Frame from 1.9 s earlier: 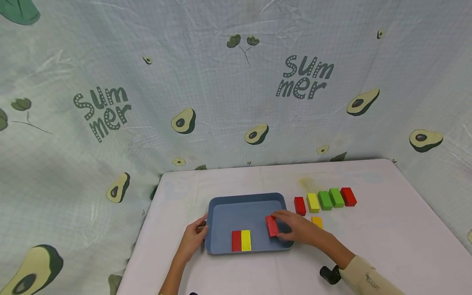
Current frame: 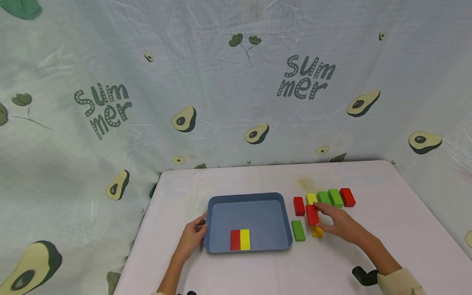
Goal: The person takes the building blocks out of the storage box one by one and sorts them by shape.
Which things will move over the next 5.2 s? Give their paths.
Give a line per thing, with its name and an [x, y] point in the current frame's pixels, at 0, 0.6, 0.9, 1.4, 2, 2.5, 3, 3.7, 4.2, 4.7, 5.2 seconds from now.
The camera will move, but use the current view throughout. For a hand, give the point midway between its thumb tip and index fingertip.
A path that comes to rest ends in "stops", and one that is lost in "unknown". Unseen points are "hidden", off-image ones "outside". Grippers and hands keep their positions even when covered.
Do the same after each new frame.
red rectangular block: [312, 215] [324, 217] [327, 220] [330, 225] stops
right hand: [312, 215] [323, 218] [326, 220] [329, 225] [327, 227] [327, 228] [326, 222] [285, 213] [264, 217] [250, 227] [245, 234]

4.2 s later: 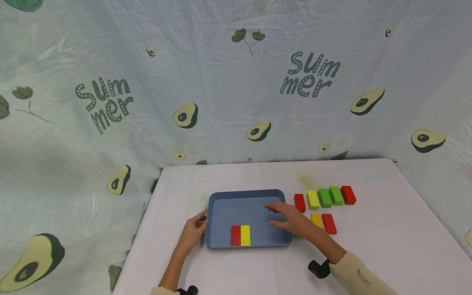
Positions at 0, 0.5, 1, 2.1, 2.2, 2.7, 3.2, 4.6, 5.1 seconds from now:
yellow rectangular block: [246, 235] [246, 235] [246, 235] [244, 235] [244, 235] [246, 233] [253, 231] [280, 218] [294, 214]
right hand: [264, 215] [250, 224] [245, 231] [242, 234] [242, 234] [243, 233] [250, 231] [278, 218] [292, 214]

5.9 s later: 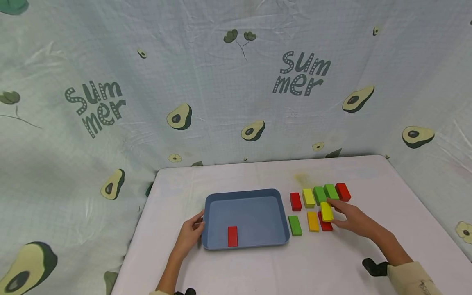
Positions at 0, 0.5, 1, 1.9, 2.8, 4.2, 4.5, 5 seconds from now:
yellow rectangular block: [327, 211] [335, 217] stops
right hand: [325, 212] [333, 217] [334, 218] [335, 215] [302, 206] [238, 221] [231, 226] [225, 234]

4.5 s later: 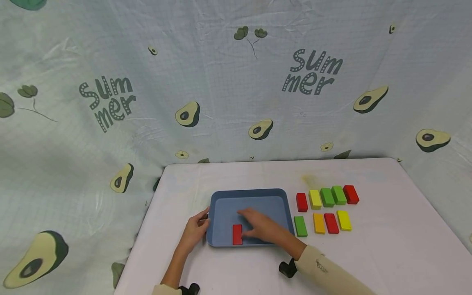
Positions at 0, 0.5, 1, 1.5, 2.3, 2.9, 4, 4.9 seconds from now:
red rectangular block: [237, 234] [236, 234] [235, 233] [234, 231] [254, 223] [273, 216] [328, 211] [358, 217]
right hand: [236, 224] [230, 231] [233, 231] [230, 232] [247, 223] [268, 216] [322, 209] [351, 217]

